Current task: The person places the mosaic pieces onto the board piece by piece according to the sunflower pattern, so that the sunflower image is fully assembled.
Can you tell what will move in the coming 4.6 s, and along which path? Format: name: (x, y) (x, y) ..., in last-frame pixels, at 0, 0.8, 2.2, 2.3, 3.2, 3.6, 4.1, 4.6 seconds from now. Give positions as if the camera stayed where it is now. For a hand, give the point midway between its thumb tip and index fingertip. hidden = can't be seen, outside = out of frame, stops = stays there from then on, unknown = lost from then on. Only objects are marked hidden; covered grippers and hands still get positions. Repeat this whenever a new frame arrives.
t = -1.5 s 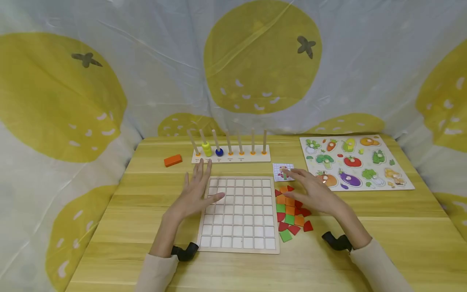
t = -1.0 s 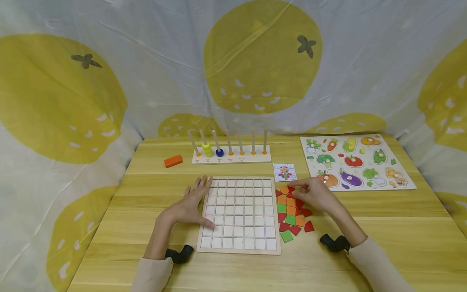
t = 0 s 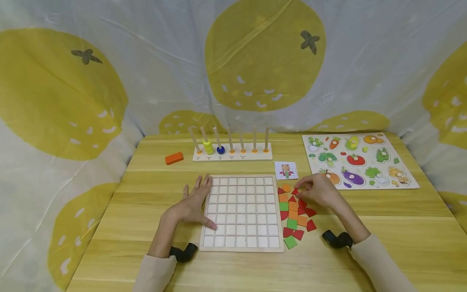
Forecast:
red triangle tile: (295, 192) (261, 189) (249, 190) stops
right hand: (291, 193) (256, 190) (247, 191) (248, 191) (246, 190) (246, 191) (266, 183) (288, 191)

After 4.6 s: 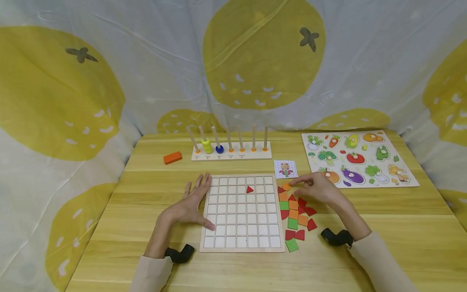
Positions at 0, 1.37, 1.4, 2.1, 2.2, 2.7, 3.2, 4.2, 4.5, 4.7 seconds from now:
orange square tile: (293, 205) (295, 201) (295, 201) (293, 202) (293, 200) (292, 197) (293, 199) (252, 186) (242, 188) (243, 189)
red triangle tile: (292, 198) (299, 195) stops
right hand: (288, 190) (289, 201) (289, 202) (290, 203) (290, 202) (290, 198) (290, 201) (249, 189) (238, 191) (237, 189)

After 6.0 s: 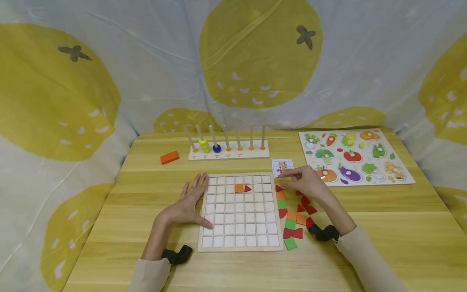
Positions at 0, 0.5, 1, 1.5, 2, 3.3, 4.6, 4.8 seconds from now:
red triangle tile: (298, 193) (298, 193) (298, 193) (295, 193) (295, 193) (237, 189) (231, 189) (231, 189)
right hand: (275, 182) (295, 192) (294, 193) (290, 194) (291, 194) (234, 190) (226, 189) (232, 186)

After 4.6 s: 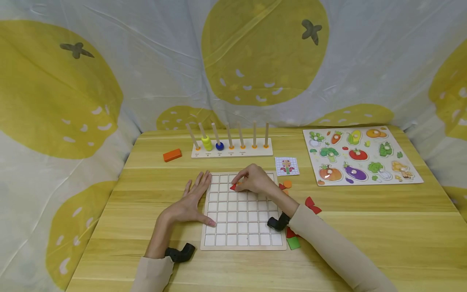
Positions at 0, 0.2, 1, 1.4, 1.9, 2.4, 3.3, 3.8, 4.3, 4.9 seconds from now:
orange square tile: (284, 194) (284, 194) (284, 194) (284, 194) (288, 194) (292, 194) (294, 193) (279, 192) (254, 195) (254, 196)
right hand: (229, 187) (235, 184) (282, 194) (283, 195) (288, 195) (289, 195) (292, 196) (277, 195) (252, 197) (252, 198)

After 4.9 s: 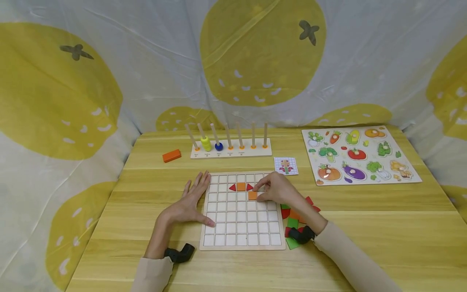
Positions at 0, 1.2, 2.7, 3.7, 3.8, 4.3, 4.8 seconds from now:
red triangle tile: (303, 207) (303, 207) (293, 198) (290, 193) (285, 194) (252, 204) (252, 204)
right hand: (250, 197) (277, 188) (291, 200) (284, 197) (280, 197) (247, 208) (250, 206)

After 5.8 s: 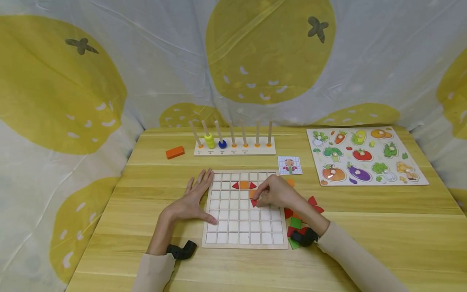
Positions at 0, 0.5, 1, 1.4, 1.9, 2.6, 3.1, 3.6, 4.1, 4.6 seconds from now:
orange square tile: (298, 213) (298, 213) (298, 213) (298, 213) (298, 209) (298, 200) (298, 196) (263, 197) (246, 203) (245, 205)
orange square tile: (307, 218) (307, 218) (307, 218) (307, 218) (308, 213) hidden hidden hidden (309, 202) (309, 202)
right hand: (251, 205) (249, 205) (263, 198) (289, 202) (296, 206) (296, 202) (296, 198) (261, 199) (243, 206) (241, 206)

